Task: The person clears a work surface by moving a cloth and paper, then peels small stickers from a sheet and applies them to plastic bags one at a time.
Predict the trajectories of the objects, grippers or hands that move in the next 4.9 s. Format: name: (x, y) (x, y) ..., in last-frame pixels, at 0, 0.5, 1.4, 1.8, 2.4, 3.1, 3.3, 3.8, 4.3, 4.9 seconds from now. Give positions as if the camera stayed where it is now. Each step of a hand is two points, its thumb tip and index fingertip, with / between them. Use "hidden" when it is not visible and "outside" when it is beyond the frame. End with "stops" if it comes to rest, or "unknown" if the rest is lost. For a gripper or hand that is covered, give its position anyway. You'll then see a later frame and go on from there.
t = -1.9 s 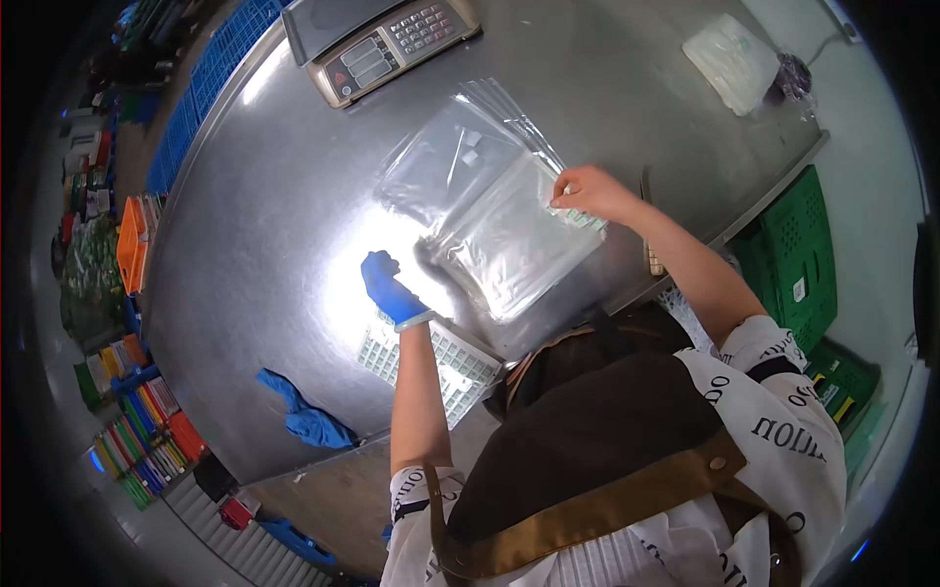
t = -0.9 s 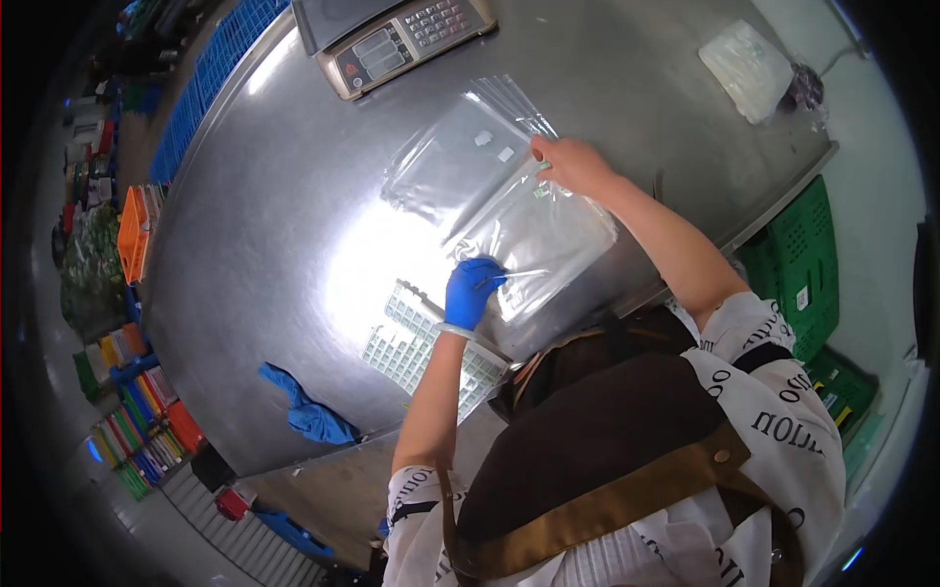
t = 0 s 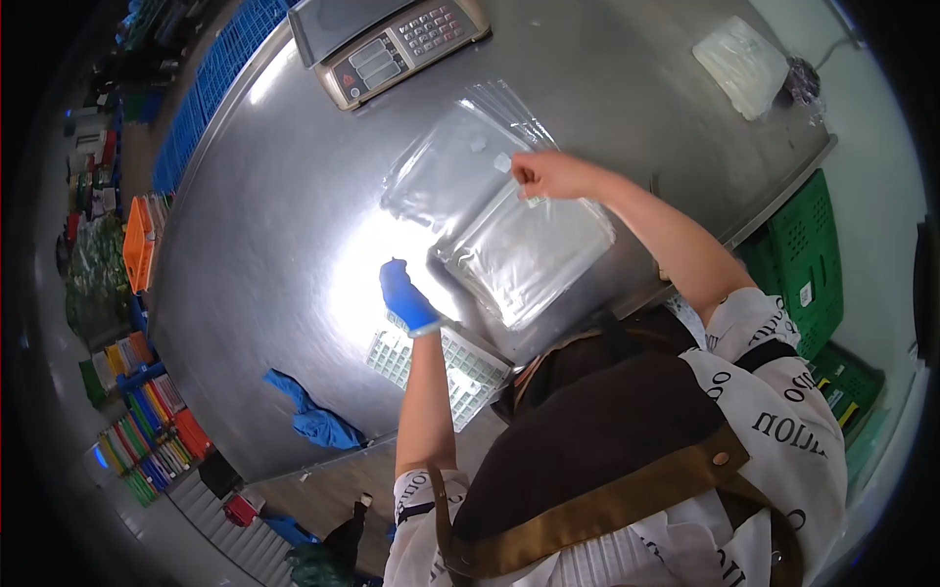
sheet of green-and-white stickers: (444, 371) (444, 371) (462, 357) stops
left hand: (410, 266)/(414, 264) (419, 264)/(420, 252) (406, 312)/(408, 306) (410, 315)/(409, 310) (476, 287)/(470, 280) (496, 283)/(496, 280) (419, 258)/(425, 251) (497, 283)/(495, 276) (513, 293)/(504, 275) (472, 326)/(470, 308)
right hand: (520, 189)/(528, 179) (528, 198)/(520, 180) (439, 322)/(444, 303) (419, 299)/(428, 288) (527, 202)/(537, 196) (541, 187)/(544, 181) (545, 188)/(548, 182) (533, 183)/(537, 166) (536, 189)/(537, 170) (519, 296)/(517, 266)

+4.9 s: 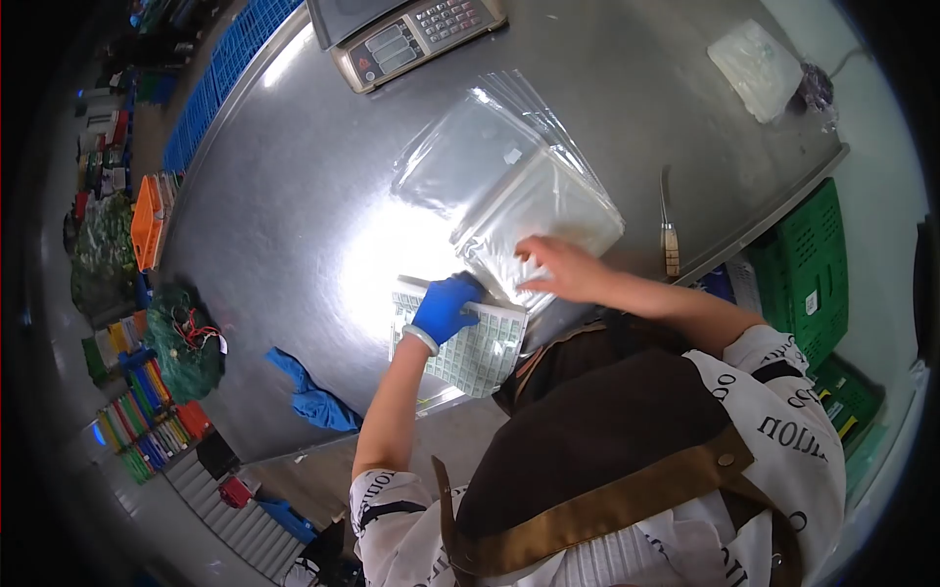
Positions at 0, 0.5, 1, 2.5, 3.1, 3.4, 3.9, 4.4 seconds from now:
sheet of green-and-white stickers: (461, 336) (491, 322) (514, 321) (474, 329) (417, 338) stops
left hand: (475, 311)/(474, 293) (462, 299)/(459, 296) (473, 300)/(469, 294) (459, 294)/(457, 283) (466, 293)/(460, 282) (513, 278)/(511, 271) (511, 279)/(509, 272) (495, 271)/(491, 261)
right hand: (524, 282)/(523, 252) (502, 277)/(507, 260) (521, 275)/(540, 260) (514, 287)/(512, 276) (550, 188)/(562, 186) (547, 178)/(560, 168) (544, 181)/(552, 170) (541, 186)/(537, 168)

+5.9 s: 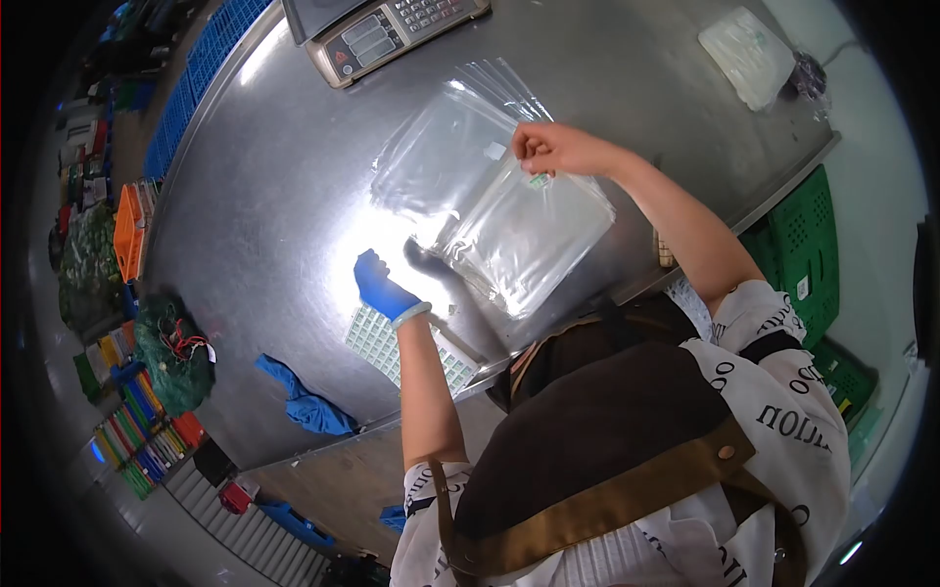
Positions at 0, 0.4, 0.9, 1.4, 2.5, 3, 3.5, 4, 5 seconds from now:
sheet of green-and-white stickers: (408, 345) (408, 345) (408, 345) (430, 342) (460, 338) (471, 345) (419, 348) (408, 316) (408, 316)
left hand: (384, 253)/(387, 247) (496, 270)/(496, 268) (358, 231)/(374, 217) (387, 306)/(384, 298) (379, 305)/(372, 272) (394, 305)/(386, 289) (370, 285)/(358, 267) (485, 263)/(485, 257) (503, 270)/(502, 268)
right hand: (528, 167)/(526, 160) (532, 159)/(527, 149) (506, 279)/(485, 246) (465, 320)/(452, 280) (503, 293)/(523, 288) (453, 292)/(459, 268) (509, 239)/(514, 232) (538, 157)/(548, 150) (534, 170)/(531, 155)

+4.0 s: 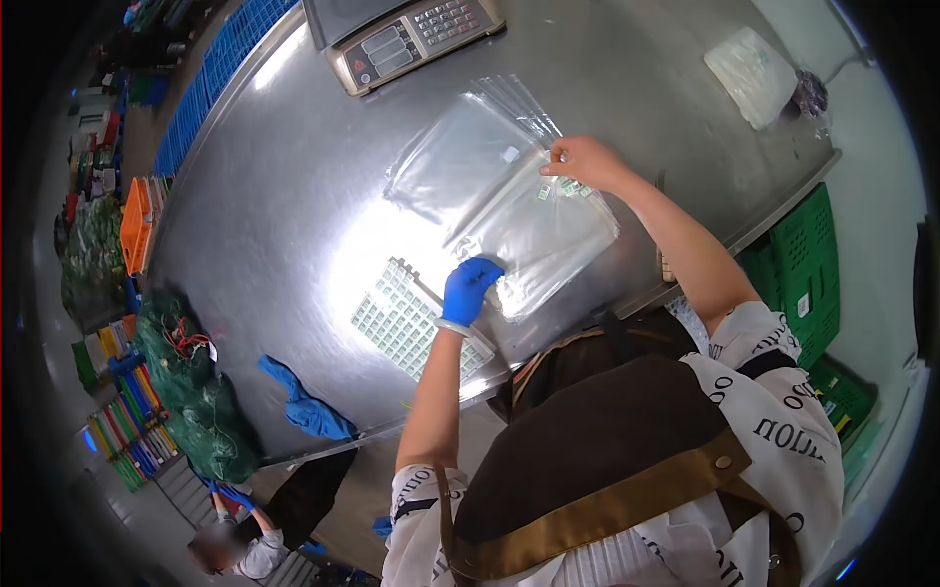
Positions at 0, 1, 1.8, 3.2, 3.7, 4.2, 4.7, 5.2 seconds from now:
sheet of green-and-white stickers: (416, 323) (416, 323) (416, 323) (437, 331) (440, 336) (438, 319) stops
left hand: (492, 274)/(492, 268) (509, 282)/(509, 279) (504, 275)/(500, 273) (391, 282)/(390, 261) (391, 289)/(385, 293) (455, 284)/(450, 271) (428, 260)/(434, 255) (475, 272)/(480, 266)
right hand: (548, 172)/(557, 166) (543, 185)/(541, 170) (540, 178)/(540, 159) (418, 289)/(430, 263) (406, 284)/(417, 273) (525, 205)/(536, 200) (544, 181)/(552, 178) (543, 176)/(546, 164)

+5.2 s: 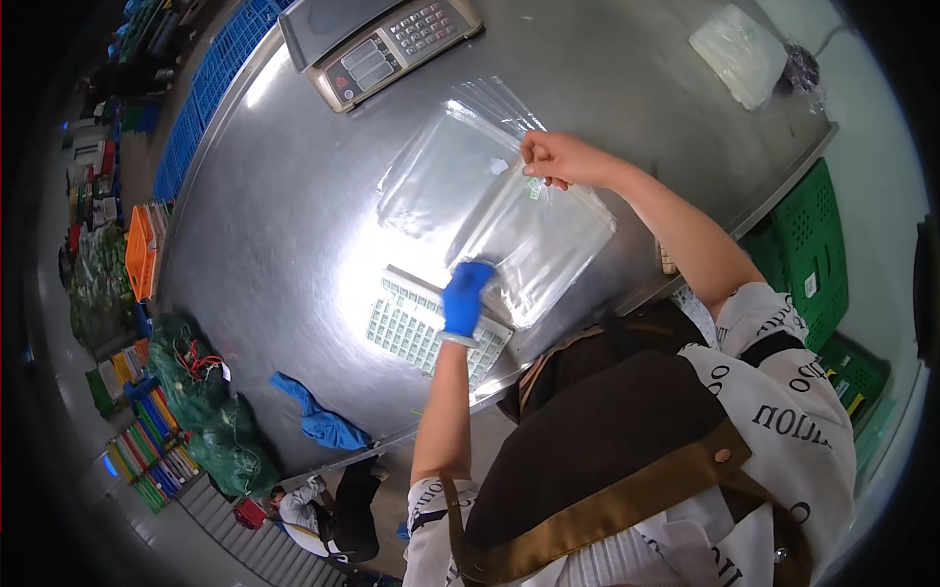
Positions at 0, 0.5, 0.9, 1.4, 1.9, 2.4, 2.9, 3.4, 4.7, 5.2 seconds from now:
sheet of green-and-white stickers: (435, 326) (435, 326) (435, 326) (472, 343) (504, 332) (493, 335) (483, 359) (422, 358) stops
left hand: (474, 279)/(478, 272) (512, 289)/(511, 281) (438, 288)/(439, 276) (449, 316)/(443, 310) (463, 312)/(462, 306) (452, 312)/(445, 309) (453, 317)/(448, 310) (433, 302)/(444, 292) (464, 274)/(466, 272) (411, 269)/(418, 265)
right hand: (532, 179)/(534, 166) (533, 173)/(534, 158) (536, 264)/(525, 237) (486, 306)/(479, 281) (506, 274)/(518, 261) (517, 272)/(520, 244) (508, 291)/(505, 284) (536, 218)/(544, 215) (525, 198)/(522, 178) (523, 184)/(520, 172)

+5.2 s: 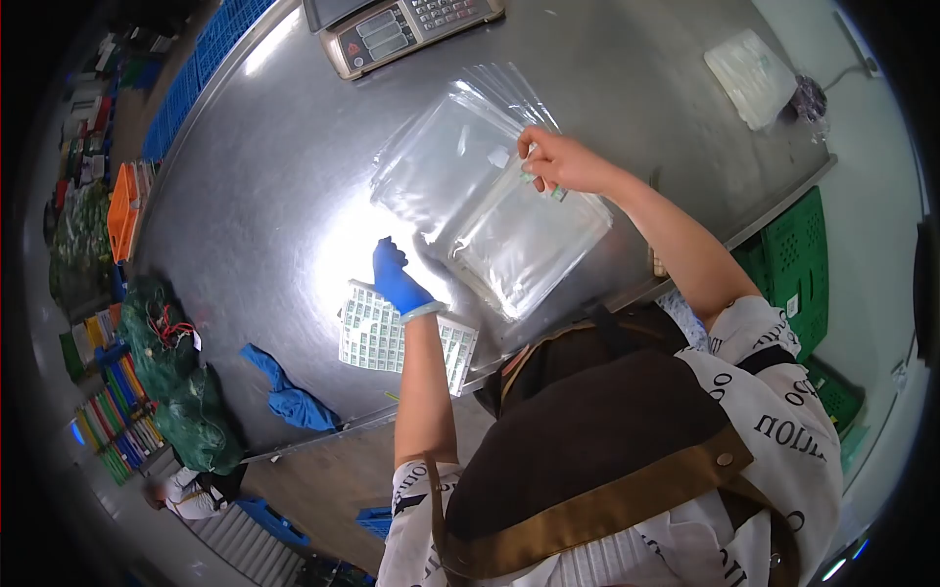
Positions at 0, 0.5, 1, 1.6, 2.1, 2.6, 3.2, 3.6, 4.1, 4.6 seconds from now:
sheet of green-and-white stickers: (405, 336) (405, 336) (405, 336) (416, 346) (448, 340) (463, 328) (477, 321) (472, 319) (445, 314) (416, 335)
left hand: (402, 245)/(409, 242) (492, 268)/(493, 263) (508, 282)/(500, 271) (399, 312)/(398, 295) (403, 320)/(393, 304) (368, 294)/(355, 277) (393, 294)/(386, 284) (390, 287)/(385, 278) (371, 272)/(366, 264) (455, 274)/(447, 258)
right hand: (529, 170)/(526, 158) (530, 161)/(532, 142) (524, 166)/(518, 156) (493, 263)/(475, 231) (462, 297)/(477, 289) (495, 287)/(519, 282) (471, 287)/(466, 261) (449, 281)/(444, 246) (436, 291)/(442, 270) (530, 180)/(541, 179)

